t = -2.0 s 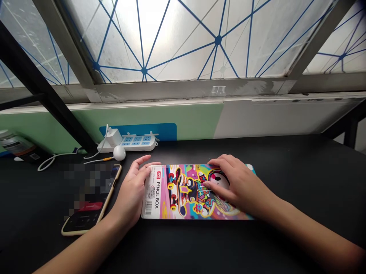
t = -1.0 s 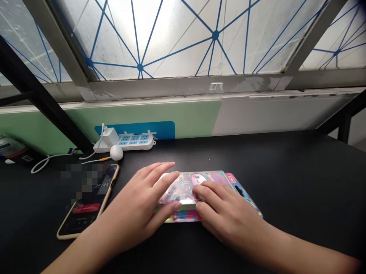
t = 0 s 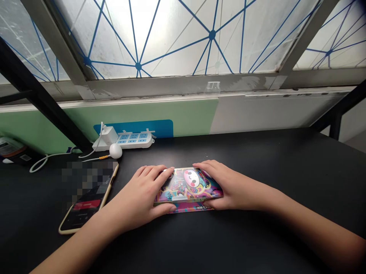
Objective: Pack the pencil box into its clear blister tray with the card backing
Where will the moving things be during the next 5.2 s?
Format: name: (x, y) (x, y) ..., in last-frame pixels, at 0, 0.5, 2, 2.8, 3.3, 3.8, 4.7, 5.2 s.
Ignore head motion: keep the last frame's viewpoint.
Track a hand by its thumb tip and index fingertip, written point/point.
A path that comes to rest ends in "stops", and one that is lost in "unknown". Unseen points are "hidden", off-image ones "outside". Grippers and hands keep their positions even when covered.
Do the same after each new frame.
colorful cartoon pencil box: (184, 185) (182, 177) hidden hidden hidden hidden (170, 179) (167, 177)
clear plastic blister tray: (186, 186) (184, 177) hidden hidden hidden (133, 170) (170, 179) (170, 176)
printed card backing: (190, 205) (188, 194) (189, 180) (185, 183) (201, 181) (208, 178) (226, 176) (269, 184)
left hand: (172, 204)/(174, 172) (170, 183)/(163, 156) (172, 195)/(171, 185) (179, 207)/(171, 167) (180, 208)/(171, 168) (178, 206)/(170, 165) (182, 202)/(175, 169) (173, 197)/(172, 167)
right hand: (209, 202)/(194, 169) (205, 189)/(194, 160) (201, 190)/(192, 182) (195, 229)/(182, 183) (223, 214)/(205, 183) (185, 234)/(172, 185) (189, 194)/(176, 176) (238, 184)/(214, 175)

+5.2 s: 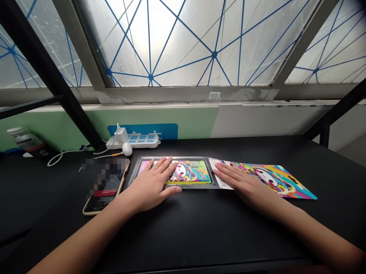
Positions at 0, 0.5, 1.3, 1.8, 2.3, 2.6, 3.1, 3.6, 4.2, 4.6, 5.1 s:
colorful cartoon pencil box: (174, 171) (179, 165) (180, 164) (180, 165) (181, 164) (180, 164) (182, 165) (187, 206) (191, 206) (199, 210) (194, 203)
clear plastic blister tray: (176, 172) (182, 165) (184, 165) (183, 165) (183, 166) (180, 165) stops
printed card backing: (260, 179) (238, 227) (192, 201) stops
left hand: (180, 187)/(178, 163) (179, 172)/(180, 160) (171, 169)/(171, 159) (172, 169)/(171, 159) (172, 170)/(171, 158) (168, 166)/(166, 148) (166, 170)/(165, 160) (159, 227)/(156, 199) (159, 225)/(153, 187) (156, 229)/(145, 184) (161, 226)/(157, 193)
right hand: (235, 180)/(215, 170) (217, 256)/(190, 236) (167, 212)/(159, 214) (193, 160)/(195, 158) (192, 171)/(195, 158) (193, 172)/(197, 156) (203, 165)/(198, 157) (222, 215)/(210, 208) (226, 212)/(217, 191) (234, 177)/(231, 173) (232, 215)/(226, 190)

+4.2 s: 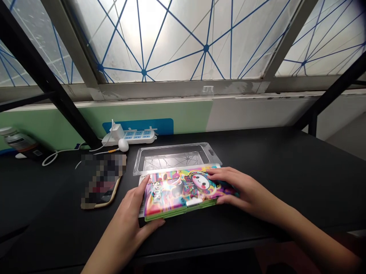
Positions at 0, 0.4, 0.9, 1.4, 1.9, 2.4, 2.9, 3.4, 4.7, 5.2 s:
colorful cartoon pencil box: (186, 193) (194, 196) (189, 190) (188, 191) (183, 190) (182, 188) (182, 189) (181, 190) (186, 189) (184, 188)
left hand: (156, 213)/(149, 177) (154, 217)/(141, 174) (158, 213)/(153, 183) (154, 203)/(150, 186) (154, 201)/(151, 184) (152, 204)/(147, 178) (153, 203)/(142, 172) (150, 209)/(154, 187) (146, 206)/(140, 178) (150, 205)/(145, 176)
right hand: (219, 196)/(210, 179) (226, 164)/(223, 162) (225, 199)/(219, 177) (214, 181)/(213, 170) (183, 190)/(184, 173) (180, 187)/(179, 175) (178, 184)/(181, 177) (179, 182)/(181, 172) (227, 198)/(222, 172) (232, 197)/(225, 177)

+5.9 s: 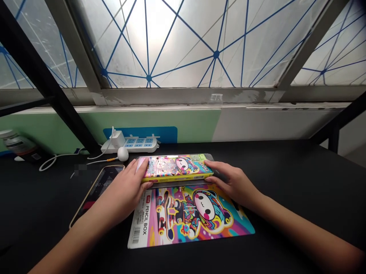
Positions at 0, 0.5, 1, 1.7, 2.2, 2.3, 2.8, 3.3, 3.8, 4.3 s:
colorful cartoon pencil box: (174, 167) (175, 170) (175, 170) (173, 168) (171, 168) (169, 172) (170, 185) (167, 185) (168, 185) (175, 192)
clear plastic blister tray: (176, 175) (176, 175) (178, 171) (176, 170) (173, 169) (171, 173) (173, 186) (172, 187) (173, 187) (177, 194)
printed card backing: (190, 213) (190, 213) (192, 212) (198, 223) (214, 220) (225, 197) (238, 194) (246, 188) (255, 183) (235, 197)
left hand: (148, 181)/(146, 161) (158, 192)/(147, 166) (169, 203)/(166, 169) (172, 179)/(168, 168) (171, 173)/(171, 160) (170, 175)/(171, 165) (176, 186)/(173, 172) (177, 189)/(174, 172) (176, 191)/(174, 174) (186, 198)/(184, 179)
right hand: (209, 177)/(203, 163) (205, 188)/(201, 169) (202, 253)/(182, 199) (191, 214)/(194, 197) (209, 187)/(220, 190) (220, 173)/(230, 182) (214, 176)/(217, 176) (224, 172)/(228, 173) (230, 168)/(233, 168) (213, 176)/(216, 178)

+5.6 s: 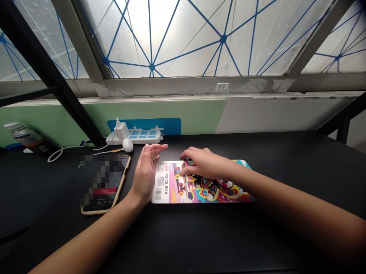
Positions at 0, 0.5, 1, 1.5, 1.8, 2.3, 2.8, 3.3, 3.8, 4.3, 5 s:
colorful cartoon pencil box: hidden hidden hidden (204, 160) (197, 166) (195, 174) (195, 175) (200, 174) (196, 174) hidden hidden
clear plastic blister tray: hidden hidden hidden (204, 159) (198, 167) (197, 175) (197, 177) (202, 174) (196, 174) hidden hidden
printed card backing: (205, 181) (206, 179) (206, 183) (207, 173) (200, 178) (201, 194) (199, 194) (203, 155) (197, 164) (198, 171) (195, 172)
left hand: (146, 143)/(161, 147) (183, 173)/(184, 162) (186, 179)/(178, 157) (180, 166)/(177, 166) (181, 175)/(179, 175) (187, 185)/(183, 159) (184, 190)/(183, 164) (189, 181)/(186, 150) (180, 174)/(180, 169) (181, 185)/(181, 170) (191, 195)/(183, 160)
right hand: (179, 172)/(181, 161) (214, 165)/(213, 160) (215, 166)/(216, 165) (229, 165)/(236, 166) (225, 176)/(226, 178) (224, 192)/(199, 183) (216, 196)/(203, 168) (220, 181)/(215, 153) (218, 176)/(216, 168) (214, 181)/(206, 177) (204, 209)/(195, 174)

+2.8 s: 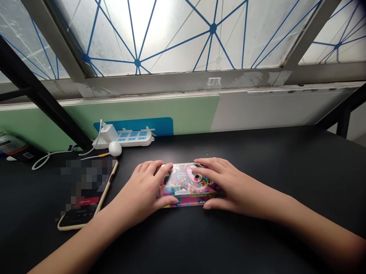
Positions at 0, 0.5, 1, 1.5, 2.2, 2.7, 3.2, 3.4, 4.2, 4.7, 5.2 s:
clear plastic blister tray: (186, 182) (191, 179) (183, 180) hidden hidden hidden hidden hidden hidden hidden (127, 175)
printed card backing: (189, 201) (192, 158) (185, 168) (186, 176) (184, 177) (186, 178) (186, 177) (186, 178) (183, 179) (207, 177) (208, 170)
left hand: (173, 196)/(172, 168) (176, 188)/(172, 154) (166, 181)/(166, 175) (168, 191)/(169, 175) (179, 204)/(172, 163) (174, 207)/(175, 164) (166, 204)/(172, 161) (168, 206)/(171, 162) (167, 208)/(170, 160) (167, 206)/(170, 163) (175, 203)/(173, 161)
right hand: (207, 204)/(193, 172) (211, 187)/(205, 155) (207, 182)/(205, 173) (204, 187)/(195, 182) (193, 219)/(184, 179) (186, 223)/(178, 180) (153, 227)/(151, 183) (156, 229)/(149, 183) (187, 235)/(164, 181) (223, 215)/(199, 175) (172, 212)/(165, 176)

